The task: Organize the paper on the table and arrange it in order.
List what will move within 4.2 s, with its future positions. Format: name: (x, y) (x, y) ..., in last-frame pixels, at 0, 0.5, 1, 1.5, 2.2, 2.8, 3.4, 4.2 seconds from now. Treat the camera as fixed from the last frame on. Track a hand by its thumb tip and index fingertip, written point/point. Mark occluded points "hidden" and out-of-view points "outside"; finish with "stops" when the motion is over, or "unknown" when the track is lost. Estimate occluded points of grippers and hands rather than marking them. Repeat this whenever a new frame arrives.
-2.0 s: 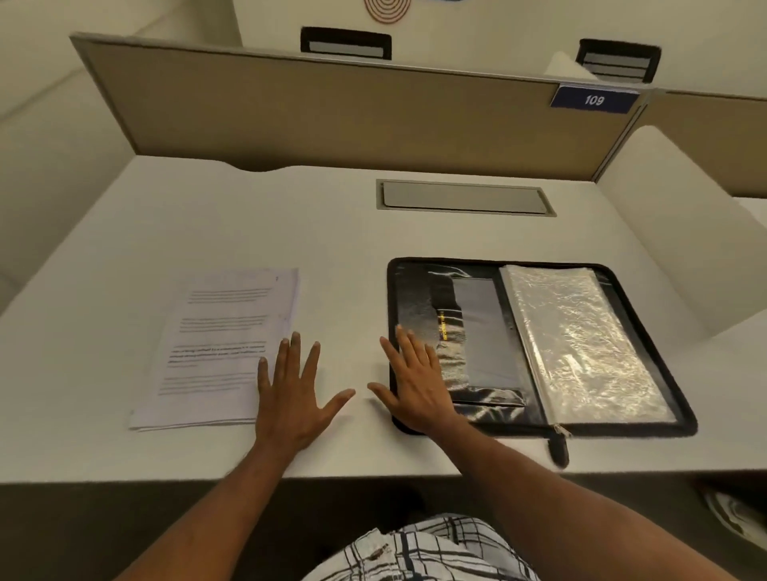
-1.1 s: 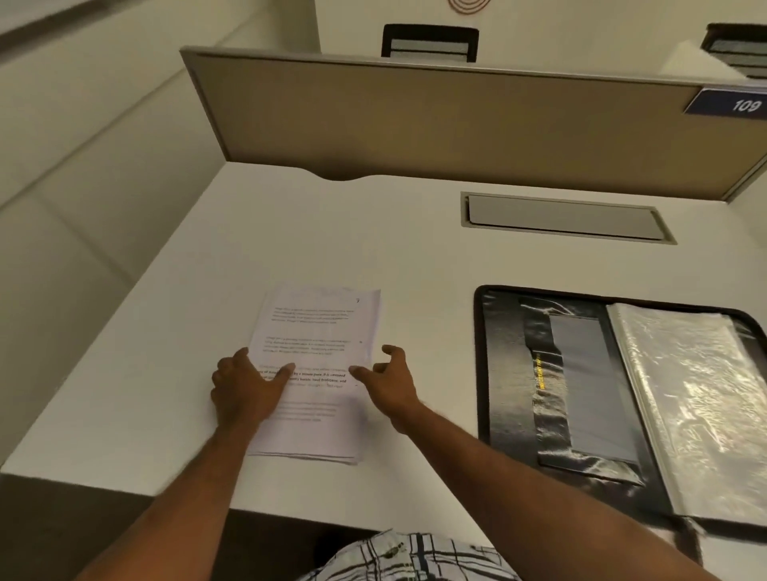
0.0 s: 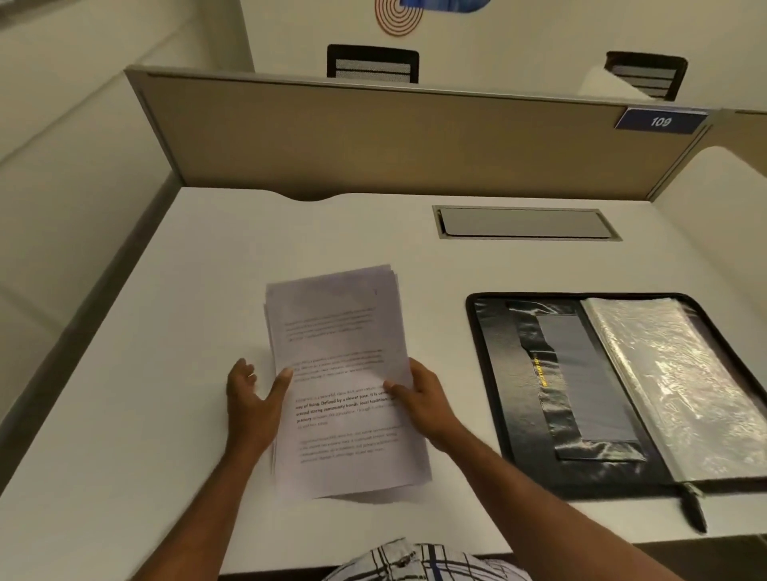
stack of printed papers: (344, 383) (395, 318) (405, 319) (360, 300) (403, 335) (382, 353) (407, 356) (348, 406)
left hand: (292, 372)/(256, 361) (336, 346)/(330, 328) (352, 322)/(338, 297) (315, 319)/(313, 301) (309, 315)/(311, 297) (303, 375)/(299, 371) (328, 375)/(331, 377) (300, 424)/(302, 400)
right hand: (387, 381)/(385, 366) (434, 342)/(439, 322) (449, 312)/(452, 294) (463, 343)/(458, 341) (476, 332)/(472, 319) (445, 376)/(442, 356) (445, 393)/(447, 373) (417, 403)/(419, 403)

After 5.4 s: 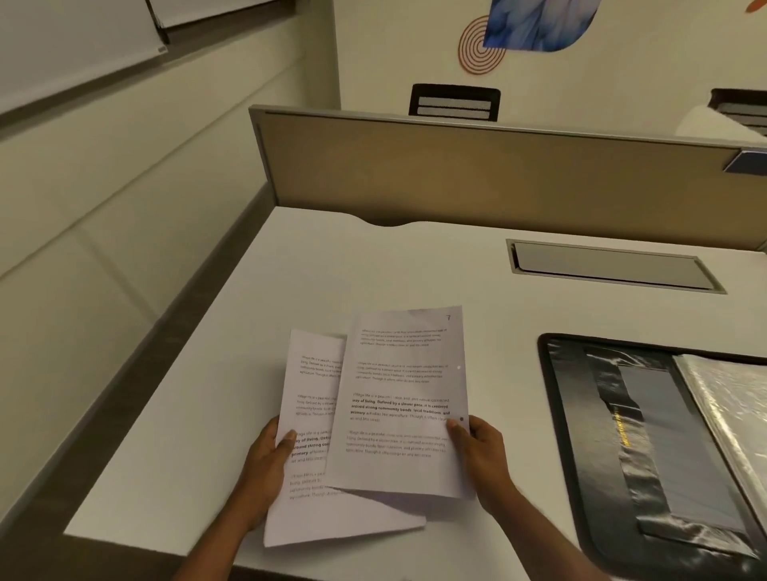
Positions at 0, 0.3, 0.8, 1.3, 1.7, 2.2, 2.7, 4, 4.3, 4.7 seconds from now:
stack of printed papers: (314, 443) (290, 429) (264, 392) (237, 362) (247, 370) (268, 380) (307, 399) (315, 396) (320, 398) (339, 404)
printed sheet numbered 7: (401, 401) (377, 409) (361, 412) (358, 406) (321, 399) (345, 374) hidden hidden hidden hidden
printed sheet numbered 9: hidden hidden hidden hidden hidden hidden (324, 402) (442, 424) (447, 427) (467, 423)
left hand: (293, 435)/(301, 417) (271, 424)/(278, 409) (224, 381)/(235, 369) (190, 354)/(201, 342) (203, 359)/(214, 348) (221, 365)/(233, 355) (258, 381)/(271, 370) (269, 380)/(280, 369) (276, 381)/(287, 372) (294, 384)/(305, 373)
right hand: (452, 424)/(443, 429) (427, 427)/(419, 434) (395, 426)/(418, 394) (368, 429)/(395, 393) (305, 422)/(351, 390) (316, 430)/(336, 404) (356, 417)/(365, 415) (487, 435)/(497, 434) (494, 436)/(515, 432) (397, 406)/(417, 406)

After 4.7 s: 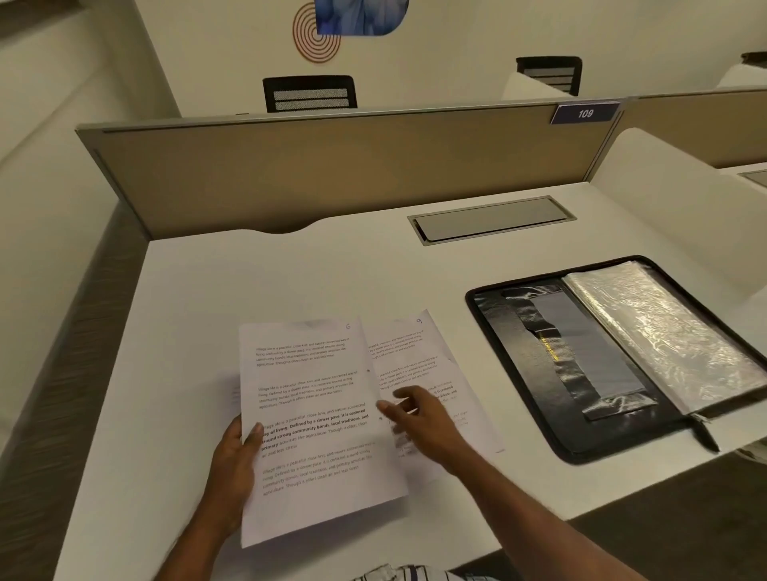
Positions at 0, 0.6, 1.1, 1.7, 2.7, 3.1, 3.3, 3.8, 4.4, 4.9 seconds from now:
stack of printed papers: (315, 425) (300, 439) (183, 469) (116, 458) (55, 436) (107, 439) (135, 440) (182, 443) (165, 459) (215, 454)
printed sheet numbered 6: (315, 423) (305, 433) (246, 472) (146, 494) (90, 506) (80, 517) (86, 524) (118, 440) stops
printed sheet numbered 8: hidden hidden hidden hidden hidden hidden hidden (95, 473) (134, 480) (285, 427)
left hand: (258, 426)/(266, 410) (250, 436)/(257, 422) (171, 463)/(180, 447) (80, 468)/(92, 453) outside (30, 453)/(41, 442) (60, 453)/(72, 438) (114, 452)/(126, 433) (166, 448)/(175, 431) (150, 458)/(159, 441)
right hand: (378, 402)/(391, 395) (376, 416)/(384, 418) (350, 421)/(354, 434) (300, 439)/(309, 441) (265, 473)/(304, 422) (246, 480)/(293, 427) (235, 486)/(286, 432) (276, 434)/(282, 442) (328, 428)/(329, 435) (418, 394)/(416, 405)

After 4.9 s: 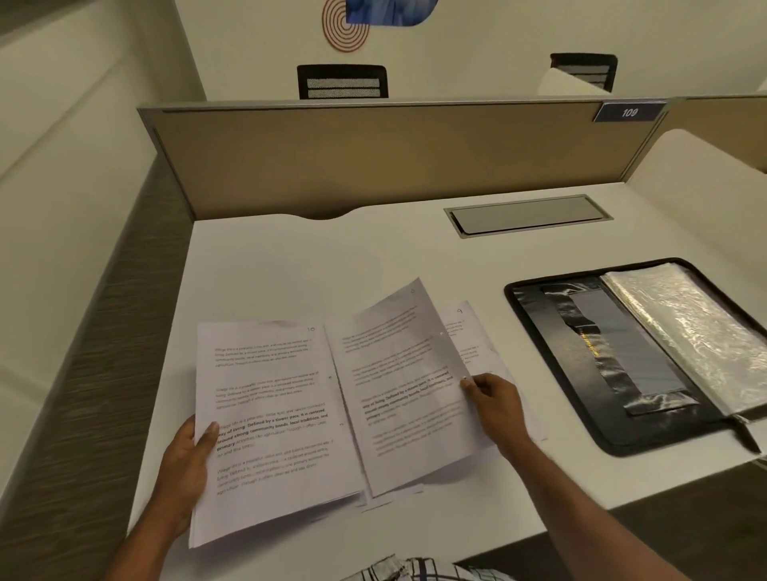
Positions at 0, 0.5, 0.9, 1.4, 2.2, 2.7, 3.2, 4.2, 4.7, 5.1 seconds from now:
stack of printed papers: (272, 425) (286, 426) (294, 430) (292, 429) (294, 432) (290, 433) (320, 411) (383, 396) (386, 405) (367, 406)
printed sheet numbered 8: (407, 389) (460, 374) (442, 391) (422, 398) stops
printed sheet numbered 10: hidden hidden hidden hidden hidden hidden (330, 407) (610, 325) (640, 331) (615, 340)
left hand: (215, 425)/(221, 410) (231, 425)/(237, 411) (240, 428)/(245, 416) (241, 429)/(247, 416) (240, 431)/(246, 418) (237, 432)/(243, 418) (266, 409)/(269, 391) (344, 392)/(344, 377) (350, 400)/(348, 384) (332, 404)/(329, 388)
right hand: (466, 380)/(463, 390) (516, 368)/(514, 377) (494, 383)/(495, 390) (468, 398)/(471, 406) (428, 393)/(451, 365) (431, 410)/(450, 374) (381, 402)/(393, 400) (593, 346)/(591, 356) (611, 336)/(614, 347) (550, 365)/(556, 377)

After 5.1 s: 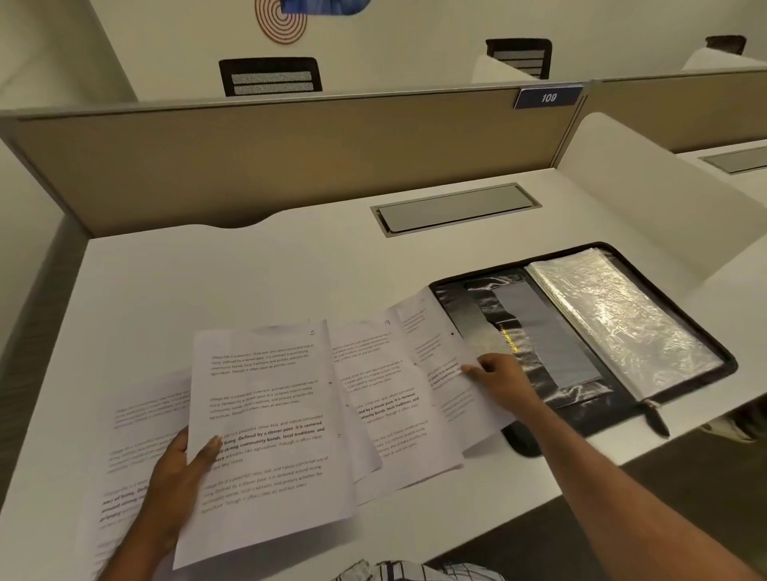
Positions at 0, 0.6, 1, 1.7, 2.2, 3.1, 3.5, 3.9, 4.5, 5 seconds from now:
stack of printed papers: (264, 435) (222, 452) (221, 454) (213, 458) (218, 450) (215, 452) (210, 465) (93, 502) (7, 510) outside
printed sheet numbered 9: (389, 404) (389, 404) (373, 413) (369, 406) (377, 383) stops
printed sheet numbered 10: (446, 365) (410, 402) stops
printed sheet numbered 5: hidden hidden hidden hidden hidden hidden (177, 475) (151, 489) (106, 507) (93, 511)
left hand: (219, 438)/(219, 420) (170, 455)/(171, 437) (170, 457)/(171, 437) (159, 464)/(161, 443) (164, 455)/(165, 435) (156, 462)/(158, 440) (145, 473)/(148, 453) (105, 487)/(111, 468) outside outside
right hand: (462, 368)/(469, 380) (429, 394)/(452, 372) (397, 412)/(418, 406) (393, 398)/(411, 397) (398, 355)/(408, 346) (284, 415)/(308, 416) (272, 456)/(292, 438) (270, 444)/(281, 450) (239, 449)/(248, 450) (229, 462)/(240, 457)

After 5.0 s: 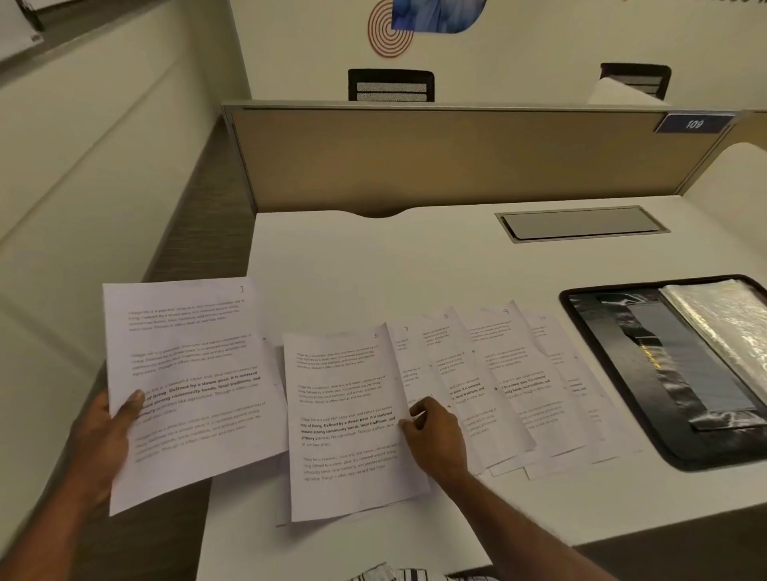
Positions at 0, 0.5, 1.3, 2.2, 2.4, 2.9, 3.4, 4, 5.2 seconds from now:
stack of printed papers: (192, 387) (192, 384) (218, 396) (297, 405) (237, 408) (305, 407) (320, 371) (321, 366) (322, 360)
printed sheet numbered 5: (354, 422) (354, 415) (337, 441) stops
printed sheet numbered 1: hidden hidden hidden (299, 404) (317, 398) (347, 296) (309, 246) (302, 247) (299, 248)
left hand: (142, 391)/(148, 381) (138, 386)/(149, 378) (165, 403)/(174, 391) (248, 405)/(246, 389) (250, 395)/(253, 384) (270, 368)/(273, 356) (276, 369)/(279, 357) (279, 367)/(279, 354) (278, 360)/(280, 351)
right hand: (402, 416)/(409, 414) (417, 398)/(423, 397) (346, 434)/(365, 423) (358, 422)/(368, 427) (379, 402)/(383, 421) (395, 305)/(397, 324) (350, 246)/(350, 255) (335, 266)/(348, 259) (378, 358)/(394, 353)

